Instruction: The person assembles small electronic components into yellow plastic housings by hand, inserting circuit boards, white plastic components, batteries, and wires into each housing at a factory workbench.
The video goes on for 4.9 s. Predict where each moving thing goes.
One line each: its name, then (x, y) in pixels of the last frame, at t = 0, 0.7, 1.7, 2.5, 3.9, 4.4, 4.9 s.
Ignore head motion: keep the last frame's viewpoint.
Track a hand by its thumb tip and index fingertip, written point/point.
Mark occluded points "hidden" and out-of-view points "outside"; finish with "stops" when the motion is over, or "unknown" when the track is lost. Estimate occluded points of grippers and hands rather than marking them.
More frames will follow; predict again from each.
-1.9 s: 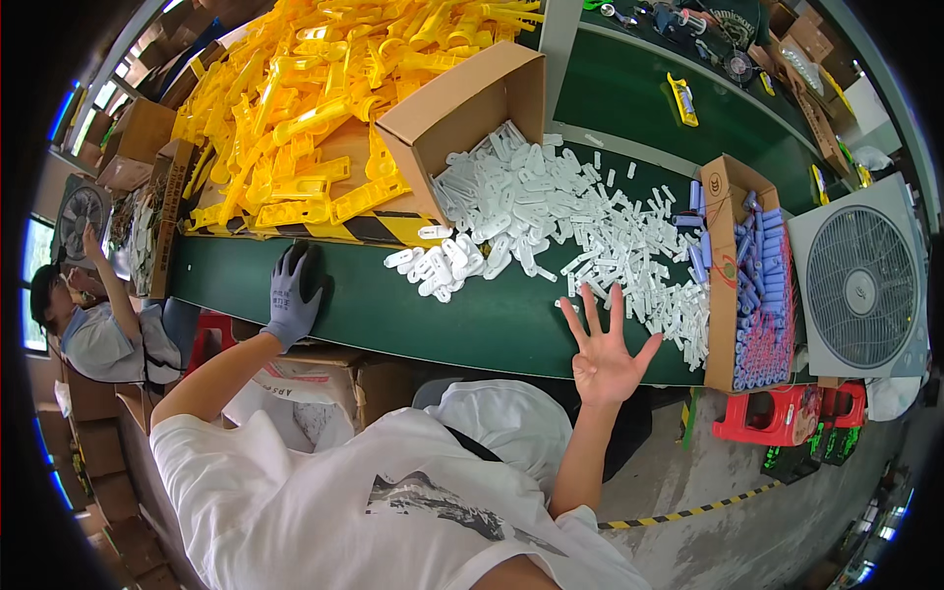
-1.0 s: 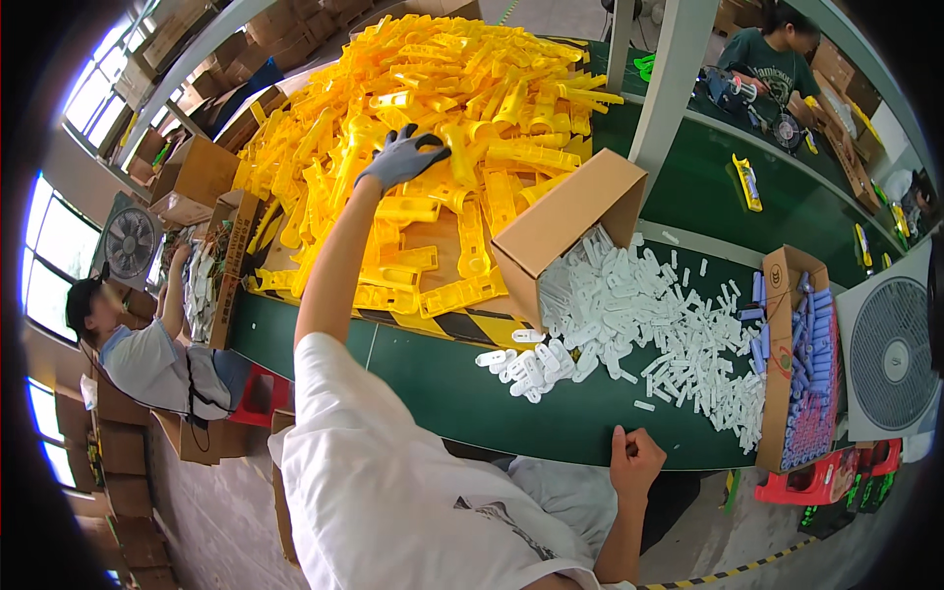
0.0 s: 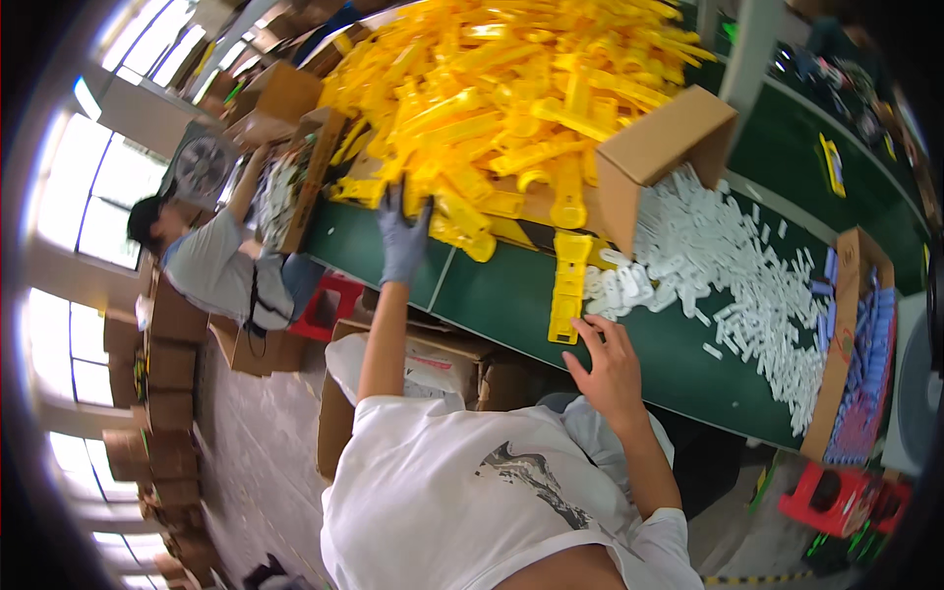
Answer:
bundle of wired circuit boards with white parts: hidden (308, 161) (311, 170) (238, 152) outside (812, 107) (806, 308)
left hand: (430, 200)/(404, 176) (312, 176)/(282, 161) (304, 183)/(290, 163) (226, 166)/(211, 163) outside (766, 78)/(751, 21) (782, 297)/(812, 261)
right hand: (570, 360)/(574, 328) (560, 360)/(557, 340) (564, 367)/(571, 355) (555, 359)/(558, 344) (585, 363)/(587, 357) (655, 393)/(654, 387) (657, 398)/(659, 391)

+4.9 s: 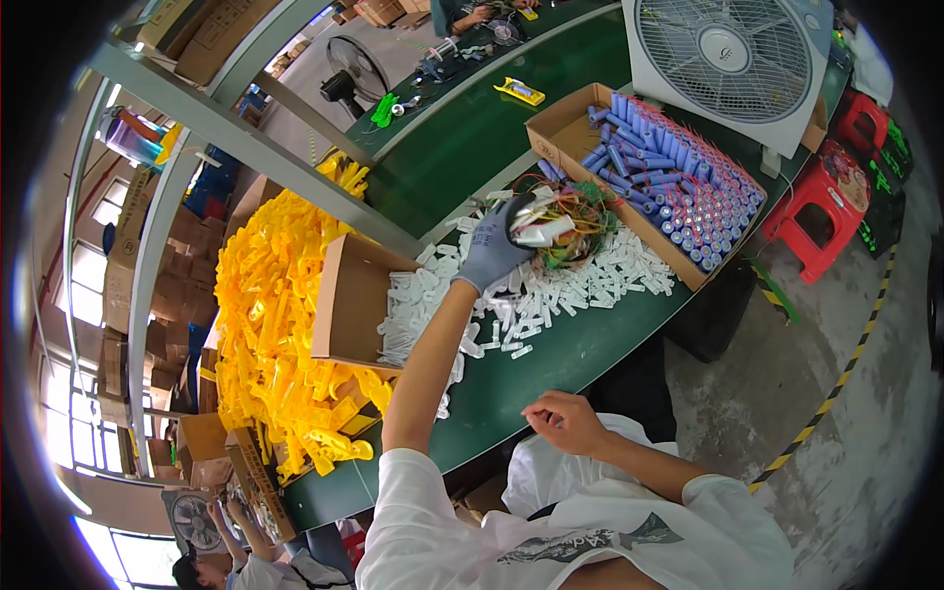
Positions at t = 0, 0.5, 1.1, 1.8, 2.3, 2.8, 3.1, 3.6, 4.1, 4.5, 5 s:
circuit board wired to a white part: hidden hidden hidden (286, 478) (208, 499) (523, 419) (544, 416) (552, 366) (552, 356) (569, 354) (559, 340)
left hand: (533, 245)/(518, 196) (494, 314)/(469, 251) (486, 449)/(460, 433) (289, 472)/(276, 479) (203, 505)/(200, 495) (519, 473)/(524, 462) (520, 467)/(518, 449) (537, 427)/(526, 390) (537, 409)/(518, 363) (543, 408)/(540, 370) (558, 407)/(540, 377)
right hand: (532, 417)/(527, 412) (537, 424)/(531, 417) (509, 415)/(505, 413) (512, 399)/(511, 395) (511, 399)/(511, 395) (509, 352)/(482, 366) (512, 398)/(505, 390) (579, 345)/(558, 333) (561, 325)/(547, 326) (588, 310)/(571, 311) (577, 287)/(564, 288)

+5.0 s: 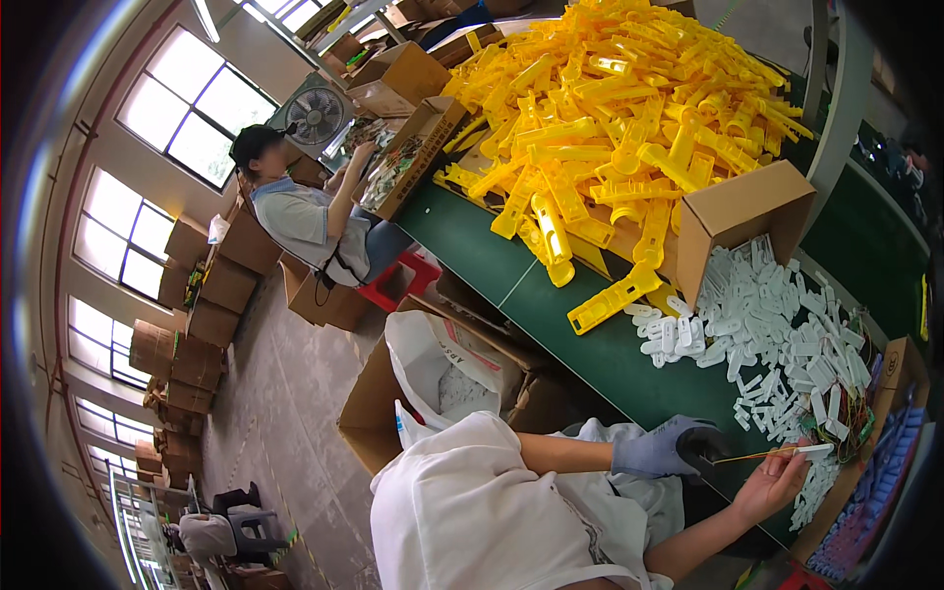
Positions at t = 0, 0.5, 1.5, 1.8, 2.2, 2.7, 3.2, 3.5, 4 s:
yellow plastic housing: (614, 299) (614, 299) (747, 352) (768, 361) (754, 418) (769, 357) (799, 265) (788, 252) (798, 263)
circuit board wired to a white part: (760, 454) (735, 463) (752, 432) (748, 446) (776, 440) (776, 440) (782, 428) stops
left hand: (700, 477)/(724, 448) (640, 385)/(650, 333) (771, 405)/(787, 375) (788, 427)/(799, 392) (768, 444)/(792, 415) (772, 390)/(784, 347) (805, 293)/(809, 238) (797, 281)/(796, 229) (808, 297)/(806, 250)
right hand: (802, 454)/(798, 439) (756, 484)/(762, 468) (741, 441)/(746, 442) (739, 453)/(751, 447) (765, 442)/(780, 438) (770, 443)/(773, 442) (741, 468)/(766, 444) (749, 463)/(773, 439) (743, 465)/(766, 449)

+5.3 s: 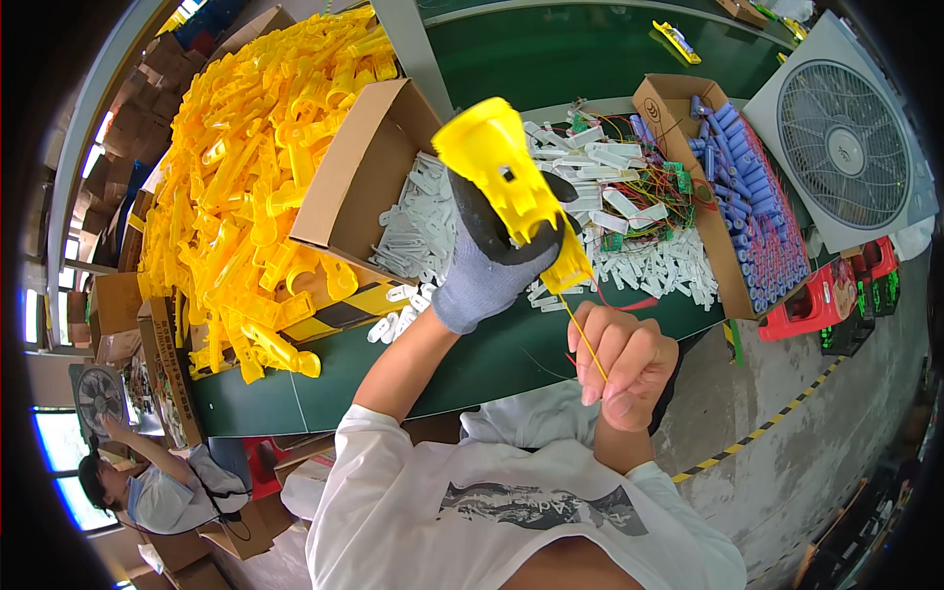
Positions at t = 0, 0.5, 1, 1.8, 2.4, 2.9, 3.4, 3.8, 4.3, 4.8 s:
yellow plastic housing: (512, 192) (533, 212) (476, 190) (476, 246) (553, 265) (533, 286) stops
circuit board wired to a white part: (587, 342) (581, 320) (600, 283) (601, 318) (497, 350) (299, 508) (255, 514) hidden hidden hidden
left hand: (556, 232)/(518, 168) (547, 218)/(569, 193) (546, 219)/(549, 197) (541, 286)/(536, 253) (462, 374)/(479, 333) (267, 516)/(261, 506) (238, 521)/(234, 516) (292, 500)/(295, 498) (260, 475)/(263, 477) (293, 488)/(286, 482)
right hand: (609, 411)/(616, 389) (642, 371)/(630, 364) (599, 289)/(624, 239) (616, 316)/(613, 345) (514, 362)/(523, 376) (299, 478)/(324, 475) (361, 434)/(376, 439) (416, 415)/(429, 421) (427, 406)/(437, 413) (443, 438)/(444, 435)

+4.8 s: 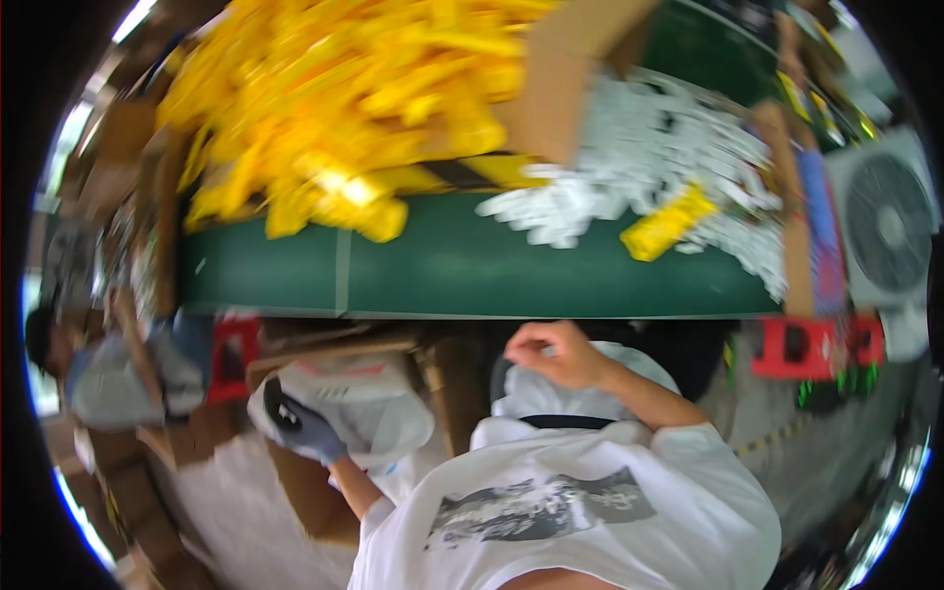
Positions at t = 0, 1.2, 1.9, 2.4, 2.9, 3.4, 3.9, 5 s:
yellow plastic housing: (668, 223) (668, 223) (698, 108) (770, 111) (739, 16) outside outside (776, 78)
circuit board wired to a white part: hidden (790, 124) (820, 105) (744, 229) (762, 90) (764, 118) (777, 92) (762, 70)
left hand: (281, 394)/(274, 385) (668, 212)/(673, 171) (671, 137)/(663, 109) (758, 144)/(759, 104) (719, 57)/(701, 21) outside outside (756, 78)/(739, 60)
right hand: (516, 359)/(513, 357) (796, 137)/(792, 124) (832, 95)/(804, 88) (754, 165)/(745, 186) (761, 91)/(762, 54) (775, 128)/(765, 75) (785, 125)/(784, 74) (774, 65)/(769, 65)

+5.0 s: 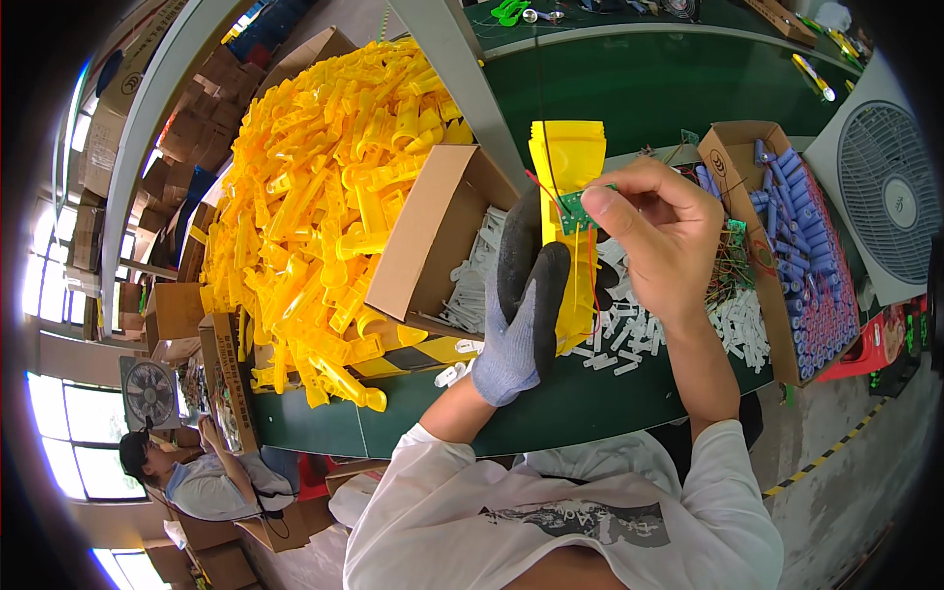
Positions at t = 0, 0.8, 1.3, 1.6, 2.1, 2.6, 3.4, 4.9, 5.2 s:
yellow plastic housing: (569, 239) (554, 236) (547, 245) (584, 258) (624, 366) (611, 389) (634, 392) (648, 400) (649, 399)
circuit board wired to a white part: (577, 211) (554, 207) (546, 217) (590, 232) (617, 352) (598, 373) (637, 394) (650, 397) (650, 397)
left hand: (557, 243)/(563, 196) (532, 219)/(548, 208) (525, 234)/(536, 205) (558, 250)/(564, 216) (597, 368)/(616, 342) (600, 372)/(601, 367) (610, 409)/(621, 394) (620, 412)/(624, 391) (625, 406)/(627, 386)
right hand: (581, 202)/(590, 191) (584, 198)/(592, 212) (568, 213)/(576, 226) (611, 242)/(616, 253) (630, 414)/(664, 368) (624, 423)/(653, 394) (652, 414)/(662, 384) (685, 404)/(688, 396) (683, 403)/(685, 394)

